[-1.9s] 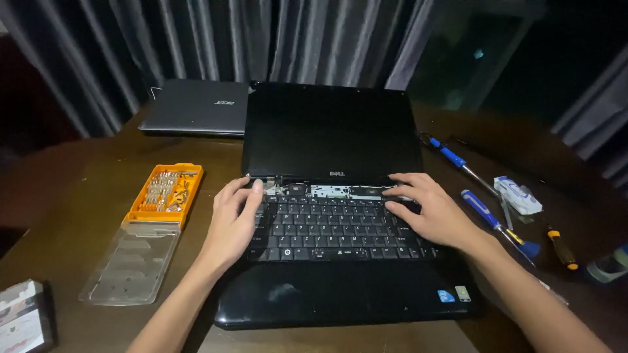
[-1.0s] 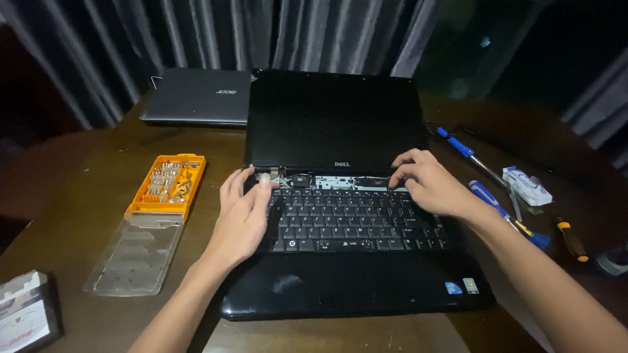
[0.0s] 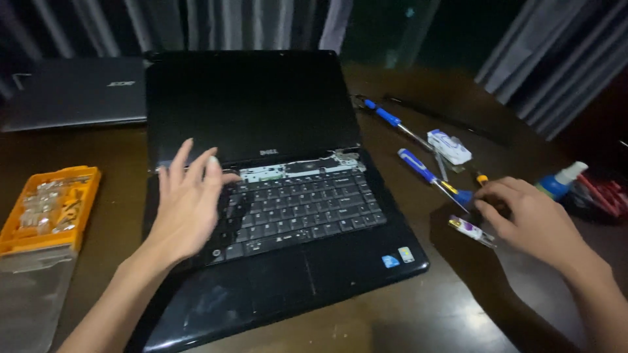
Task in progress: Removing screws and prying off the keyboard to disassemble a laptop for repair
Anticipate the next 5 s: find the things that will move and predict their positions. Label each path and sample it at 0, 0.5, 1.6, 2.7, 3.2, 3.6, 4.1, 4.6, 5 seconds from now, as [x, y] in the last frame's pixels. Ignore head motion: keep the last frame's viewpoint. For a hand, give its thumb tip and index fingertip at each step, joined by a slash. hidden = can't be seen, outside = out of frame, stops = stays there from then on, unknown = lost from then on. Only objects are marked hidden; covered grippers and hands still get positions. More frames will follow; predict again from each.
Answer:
blue and grey screwdriver: [428, 175] [409, 156] [433, 142] [384, 185] [380, 127] [359, 122] [354, 137] [356, 138] [337, 125]
left hand: [211, 165]/[242, 181] [271, 217]/[238, 175] [179, 173]/[161, 167] [36, 166]/[136, 172] [164, 175]/[142, 174] [212, 206]/[159, 176] [208, 203]/[166, 172] stops
right hand: [479, 206]/[477, 199] [410, 167]/[422, 160] [411, 137]/[407, 103] [357, 175]/[394, 210] [377, 137]/[384, 113] [364, 113]/[389, 71] [352, 132]/[368, 105] [354, 132]/[371, 108] [343, 99]/[348, 89]

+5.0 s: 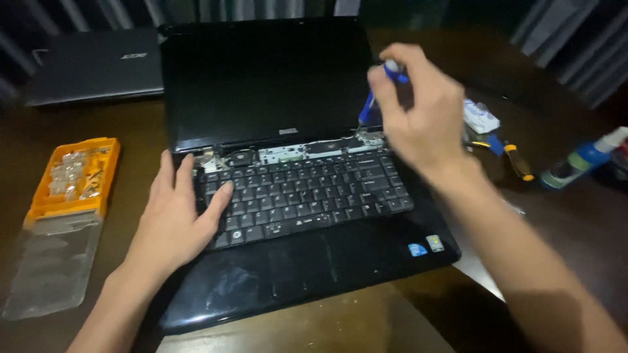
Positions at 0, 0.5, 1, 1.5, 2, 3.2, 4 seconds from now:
blue and grey screwdriver: [371, 103] [369, 98] [365, 95] [358, 100] [353, 114] [367, 103] [369, 103]
right hand: [374, 72]/[381, 60] [365, 33]/[390, 62] [363, 44]/[372, 60] [357, 59]/[357, 53] [344, 59]/[354, 67] [380, 58]/[380, 69] [367, 65]/[381, 71]

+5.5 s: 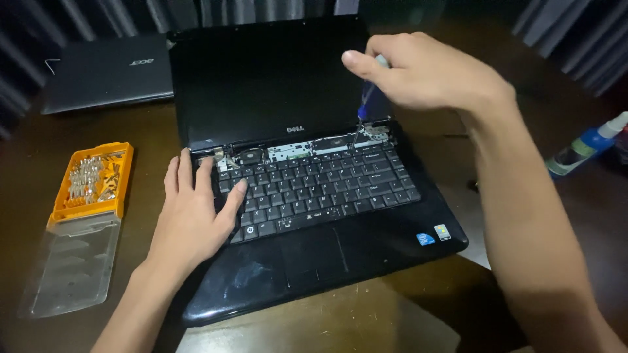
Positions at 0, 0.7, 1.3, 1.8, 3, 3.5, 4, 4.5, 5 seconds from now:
blue and grey screwdriver: [366, 103] [373, 101] [370, 98] [370, 92] [372, 101] [371, 100] [372, 101] [379, 91] [361, 87]
left hand: [240, 185]/[210, 159] [240, 186]/[212, 158] [241, 185]/[212, 157] [243, 184]/[214, 157] [241, 188]/[238, 162] [240, 188]/[237, 162] [240, 187]/[237, 163] [240, 188]/[237, 162] [267, 185]/[258, 160]
right hand: [349, 61]/[382, 87] [381, 78]/[381, 73] [356, 67]/[371, 75] [364, 62]/[367, 57] [377, 80]/[371, 71] [375, 81]/[372, 75] [376, 85]/[374, 67] [386, 65]/[384, 64] [370, 56]/[373, 58]

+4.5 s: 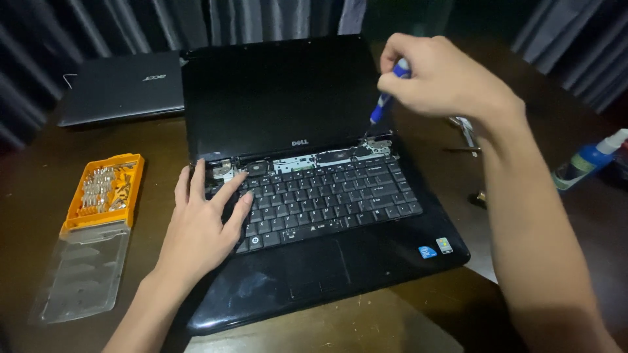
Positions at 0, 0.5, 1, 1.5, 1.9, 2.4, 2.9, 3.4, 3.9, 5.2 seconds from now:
blue and grey screwdriver: [381, 108] [363, 105] [381, 111] [378, 112] [378, 111] [379, 113] [376, 115] [377, 112] [378, 114] [383, 80]
left hand: [246, 199]/[244, 175] [272, 197]/[265, 173] [286, 214]/[278, 188] [285, 215]/[278, 188] [286, 215]/[277, 188] [287, 215]/[278, 189] [287, 217]/[278, 190] [287, 217]/[278, 189] [287, 217]/[278, 190] [318, 207]/[304, 182]
right hand: [387, 84]/[386, 82] [372, 77]/[375, 78] [387, 84]/[387, 87] [385, 86]/[384, 91] [383, 85]/[383, 87] [386, 89]/[386, 92] [382, 88]/[383, 91] [383, 86]/[384, 89] [386, 87]/[386, 92] [392, 38]/[400, 42]

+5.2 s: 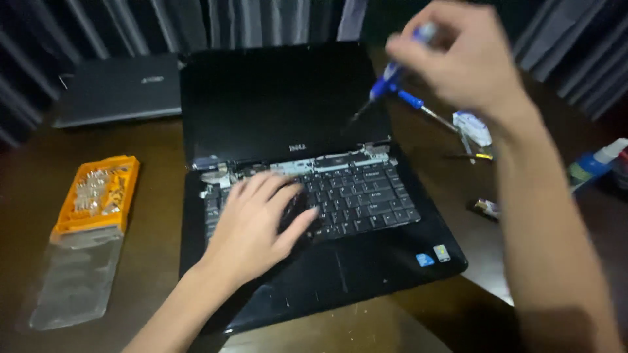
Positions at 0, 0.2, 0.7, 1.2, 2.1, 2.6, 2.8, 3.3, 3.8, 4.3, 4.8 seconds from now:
blue and grey screwdriver: [381, 86] [428, 77] [378, 156] [369, 157] [354, 160] [362, 159] [371, 147] [387, 141] [376, 159] [422, 207] [429, 205]
tiny black screw: hidden hidden hidden hidden hidden hidden hidden [360, 164] [344, 179] [91, 269] hidden
left hand: [314, 214]/[301, 188] [351, 207]/[330, 170] [359, 206]/[340, 170] [356, 205]/[340, 168] [353, 202]/[333, 170] [352, 203]/[334, 170] [353, 203]/[335, 170] [345, 182]/[339, 165] [342, 181]/[339, 189] [87, 280]/[84, 267] [82, 300]/[84, 284]
right hand: [390, 45]/[398, 49] [468, 4]/[479, 23] [362, 167]/[360, 165] [359, 168]/[358, 165] [358, 161]/[368, 162] [358, 168]/[364, 168] [360, 158]/[368, 156] [364, 160]/[365, 166] [350, 180]/[350, 178] [395, 224]/[396, 213] [399, 218]/[400, 212]

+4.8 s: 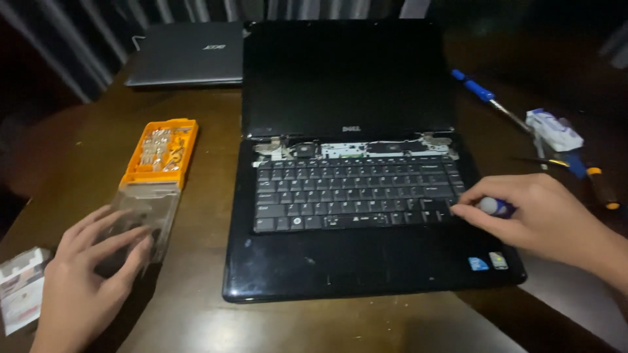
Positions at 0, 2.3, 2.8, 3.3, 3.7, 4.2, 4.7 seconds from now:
blue and grey screwdriver: [496, 207] [470, 169] [451, 171] [448, 164] [425, 154] [422, 137] [418, 131]
right hand: [458, 216]/[458, 209] [442, 175]/[442, 162] [423, 178]/[423, 164] [416, 170]/[417, 161] [400, 163]/[404, 155] [401, 147]/[402, 152] [395, 144]/[413, 154]

